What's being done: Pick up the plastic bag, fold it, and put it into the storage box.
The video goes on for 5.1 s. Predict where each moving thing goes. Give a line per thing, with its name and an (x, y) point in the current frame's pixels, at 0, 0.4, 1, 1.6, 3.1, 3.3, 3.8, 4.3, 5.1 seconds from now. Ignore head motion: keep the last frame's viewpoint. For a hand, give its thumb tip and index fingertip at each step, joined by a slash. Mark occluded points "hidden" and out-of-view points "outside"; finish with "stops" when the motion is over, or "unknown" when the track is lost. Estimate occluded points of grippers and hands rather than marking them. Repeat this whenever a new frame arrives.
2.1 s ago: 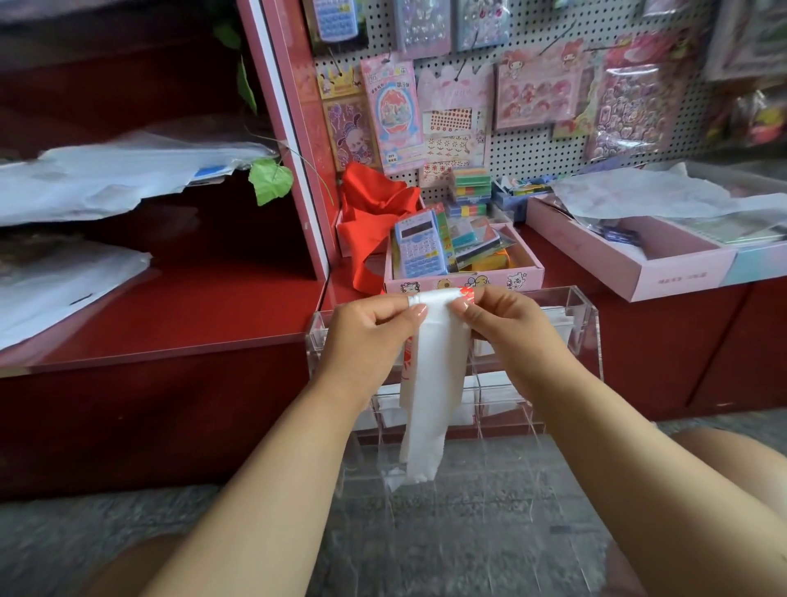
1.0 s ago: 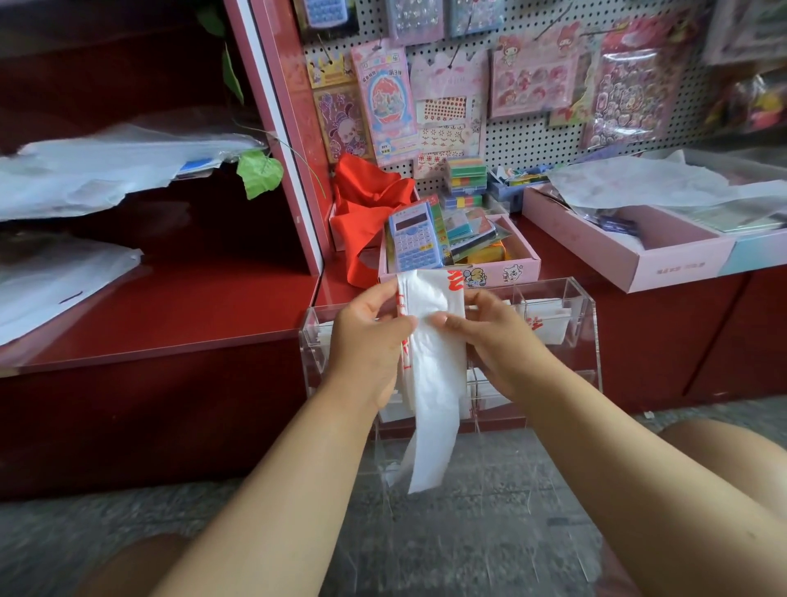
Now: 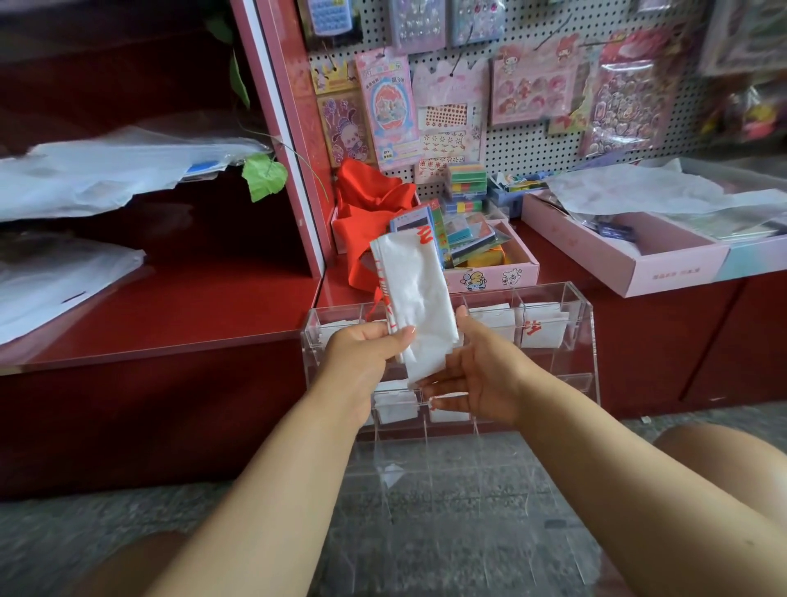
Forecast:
white plastic bag with bright red print: (416, 302) (430, 329) (428, 333) (418, 330) (428, 353) (433, 353) (489, 329) (509, 343) (554, 379)
left hand: (415, 330)/(416, 335) (425, 355)/(416, 373) (421, 358)/(408, 361) (411, 348)/(415, 350) (419, 331)/(386, 314) (421, 330)/(401, 308) (474, 313)/(474, 314) (497, 322)/(497, 323) (541, 352)/(540, 355)
right hand: (454, 310)/(412, 373) (445, 313)/(418, 340) (426, 356)/(426, 310) (422, 337)/(428, 355) (433, 324)/(446, 332) (432, 327)/(434, 317) (491, 314)/(502, 308) (522, 322)/(528, 322) (565, 358)/(565, 356)

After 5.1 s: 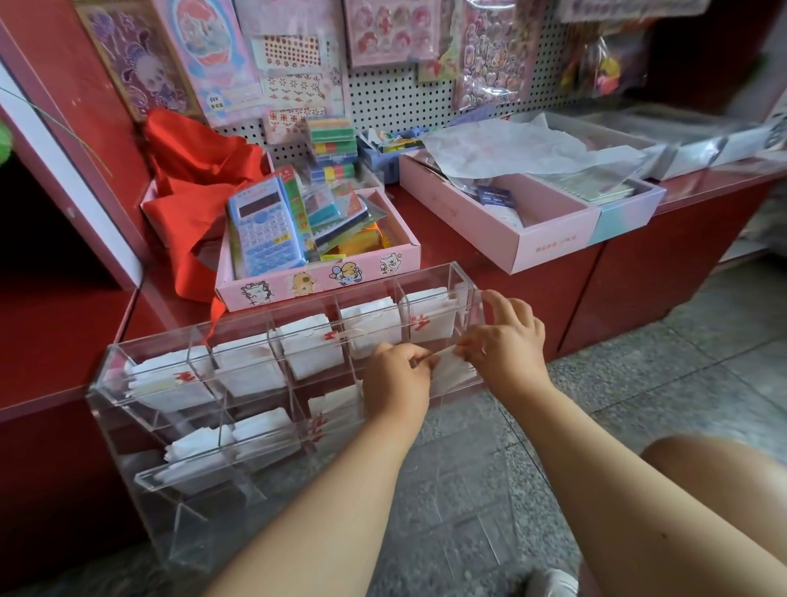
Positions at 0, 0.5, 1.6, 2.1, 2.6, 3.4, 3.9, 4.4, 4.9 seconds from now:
white plastic bag with faint red print: (510, 149) (510, 149) (510, 149) (511, 142) (518, 150) (436, 236) (348, 315) (343, 346) (286, 358)
left hand: (433, 349)/(432, 352) (428, 350)/(430, 358) (395, 254)/(388, 241) (400, 240)/(393, 250) (398, 244)/(391, 250) (265, 204)/(290, 205) (246, 302)/(255, 288) (224, 322)/(236, 318) (129, 345)/(130, 310)
right hand: (458, 351)/(458, 349) (461, 351)/(456, 352) (460, 200)/(461, 203) (448, 154)/(464, 175) (452, 152)/(471, 192) (374, 263)/(362, 266) (377, 298)/(390, 326) (434, 314)/(454, 296) (386, 281)/(373, 240)

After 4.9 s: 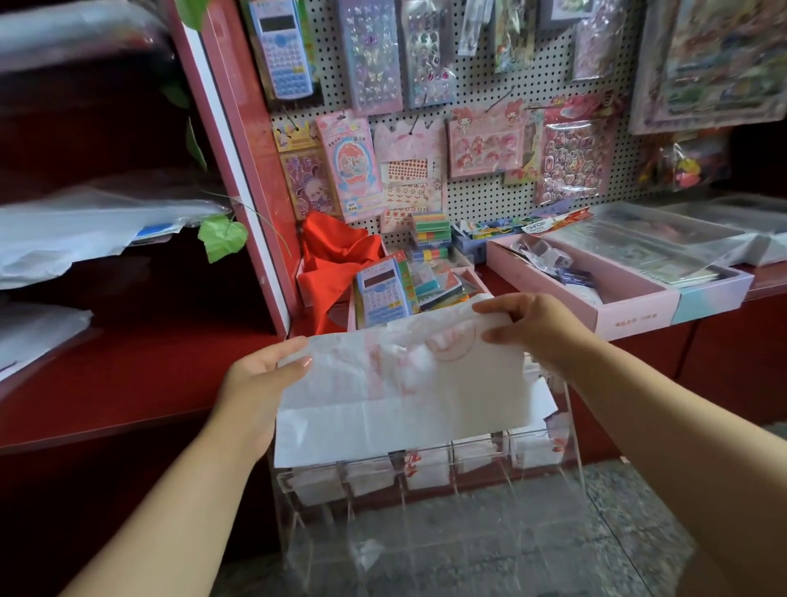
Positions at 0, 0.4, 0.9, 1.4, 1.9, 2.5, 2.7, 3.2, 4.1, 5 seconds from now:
white plastic bag with faint red print: (406, 388) (374, 379) (363, 364) (361, 369) (353, 377) (347, 369) (351, 367) (348, 355) (355, 359) (384, 357)
left hand: (308, 367)/(308, 345) (274, 357)/(266, 328) (268, 354)/(260, 338) (247, 342)/(247, 346) (249, 353)/(233, 344) (253, 378)/(263, 364) (262, 393)/(267, 368) (260, 393)/(259, 358) (260, 376)/(252, 373) (356, 278)/(354, 275)
right hand: (481, 338)/(472, 307) (459, 324)/(454, 294) (459, 307)/(455, 298) (468, 285)/(466, 291) (440, 346)/(441, 314) (440, 345)/(429, 332) (445, 361)/(433, 339) (444, 350)/(435, 327) (458, 344)/(453, 338) (382, 364)/(377, 362)

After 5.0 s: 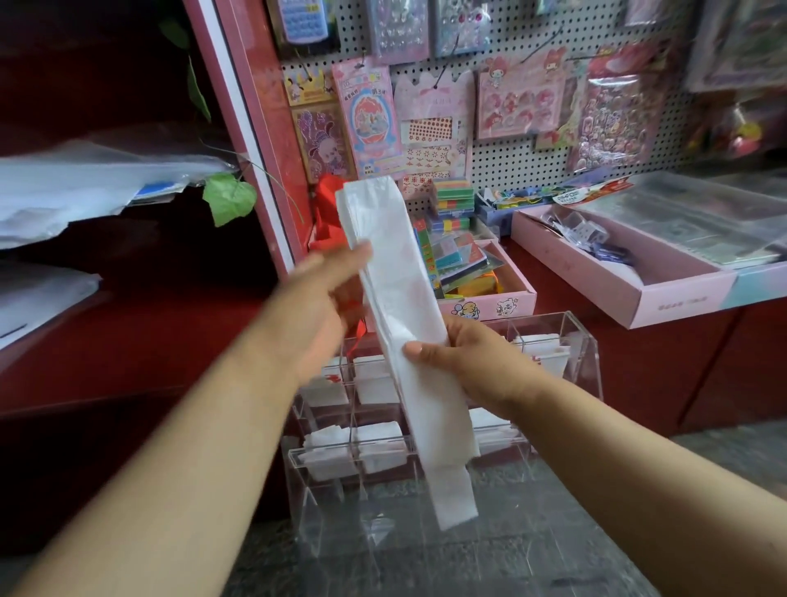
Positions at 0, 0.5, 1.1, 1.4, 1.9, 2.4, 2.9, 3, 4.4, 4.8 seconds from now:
white plastic bag with faint red print: (409, 338) (384, 356) (392, 342) (394, 366) (413, 382) (405, 392) (404, 395) (403, 399) (392, 406) (409, 369)
left hand: (380, 247)/(376, 243) (365, 308)/(375, 291) (386, 339)/(394, 340) (387, 323)/(385, 333) (374, 315)/(392, 315) (374, 324)/(395, 312) (392, 336)/(396, 324) (389, 338)/(392, 322) (363, 329)/(342, 325) (412, 367)/(405, 373)
right hand: (404, 344)/(397, 341) (386, 355)/(390, 370) (401, 328)/(397, 337) (400, 312)/(410, 338) (405, 303)/(423, 330) (414, 319)/(423, 336) (399, 321)/(411, 341) (398, 321)/(410, 340) (388, 340)/(395, 354) (413, 311)/(419, 333)

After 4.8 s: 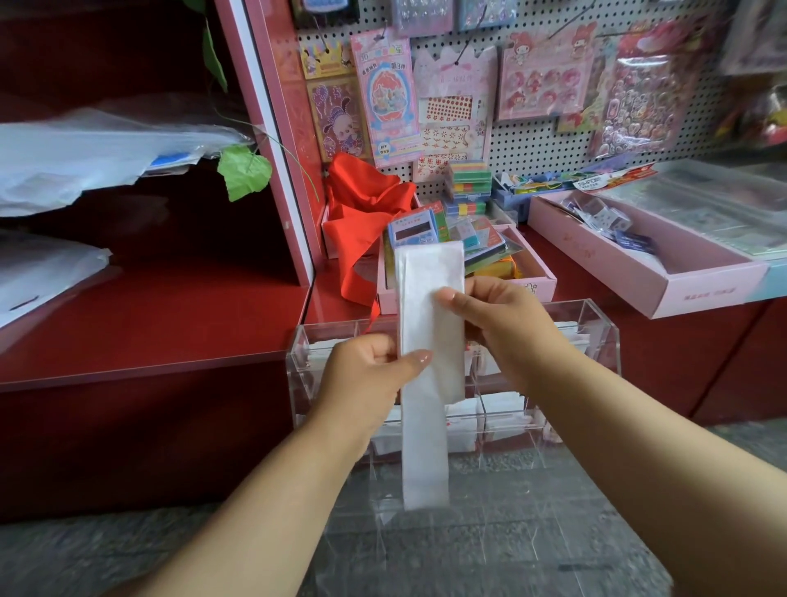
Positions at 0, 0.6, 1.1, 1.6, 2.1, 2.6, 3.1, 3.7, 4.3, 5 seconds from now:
white plastic bag with faint red print: (429, 351) (387, 322) (390, 297) (410, 326) (424, 325) (405, 329) (404, 317) (414, 299) (413, 309) (433, 320)
left hand: (432, 349)/(424, 355) (396, 319)/(391, 346) (399, 327)/(397, 353) (415, 346)/(410, 367) (422, 355)/(399, 355) (399, 344)/(415, 339) (392, 330)/(394, 337) (398, 330)/(410, 333) (398, 321)/(403, 332) (414, 334)/(414, 342)
right hand: (436, 291)/(441, 314) (430, 298)/(424, 343) (439, 296)/(401, 362) (422, 336)/(411, 340) (425, 345)/(415, 325) (414, 332)/(410, 326) (414, 324)/(432, 338) (421, 320)/(420, 333) (430, 310)/(428, 325) (448, 298)/(446, 297)

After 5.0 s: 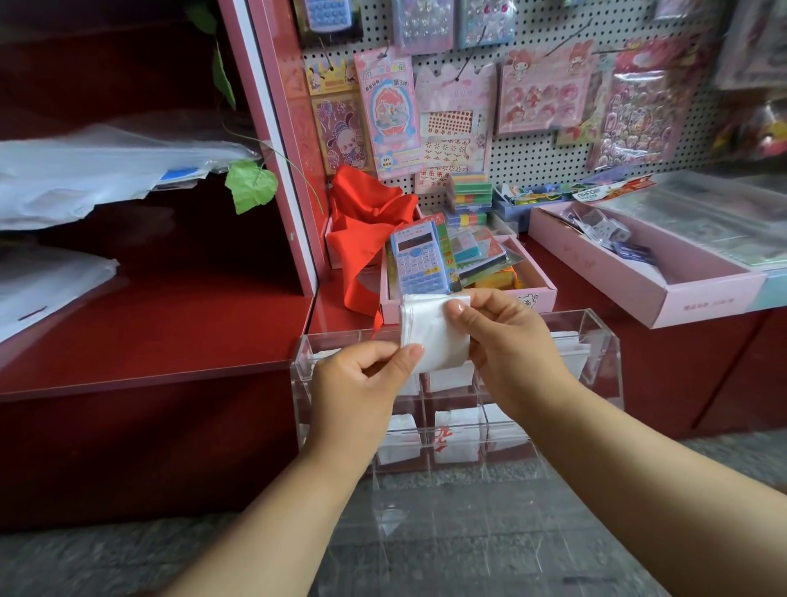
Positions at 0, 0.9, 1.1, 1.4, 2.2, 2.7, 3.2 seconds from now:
white plastic bag with faint red print: (435, 331) (401, 361) (404, 358) (470, 358) (576, 376) (580, 402) (580, 396)
left hand: (417, 344)/(417, 352) (382, 313)/(383, 337) (376, 310)/(376, 342) (449, 323)/(442, 348) (566, 356)/(557, 360) (560, 381)/(555, 381) (566, 372)/(565, 382)
right hand: (450, 310)/(448, 308) (401, 373)/(401, 370) (408, 398)/(412, 402) (463, 341)/(497, 347) (584, 371)/(593, 362) (586, 390)/(590, 386) (591, 377)/(589, 378)

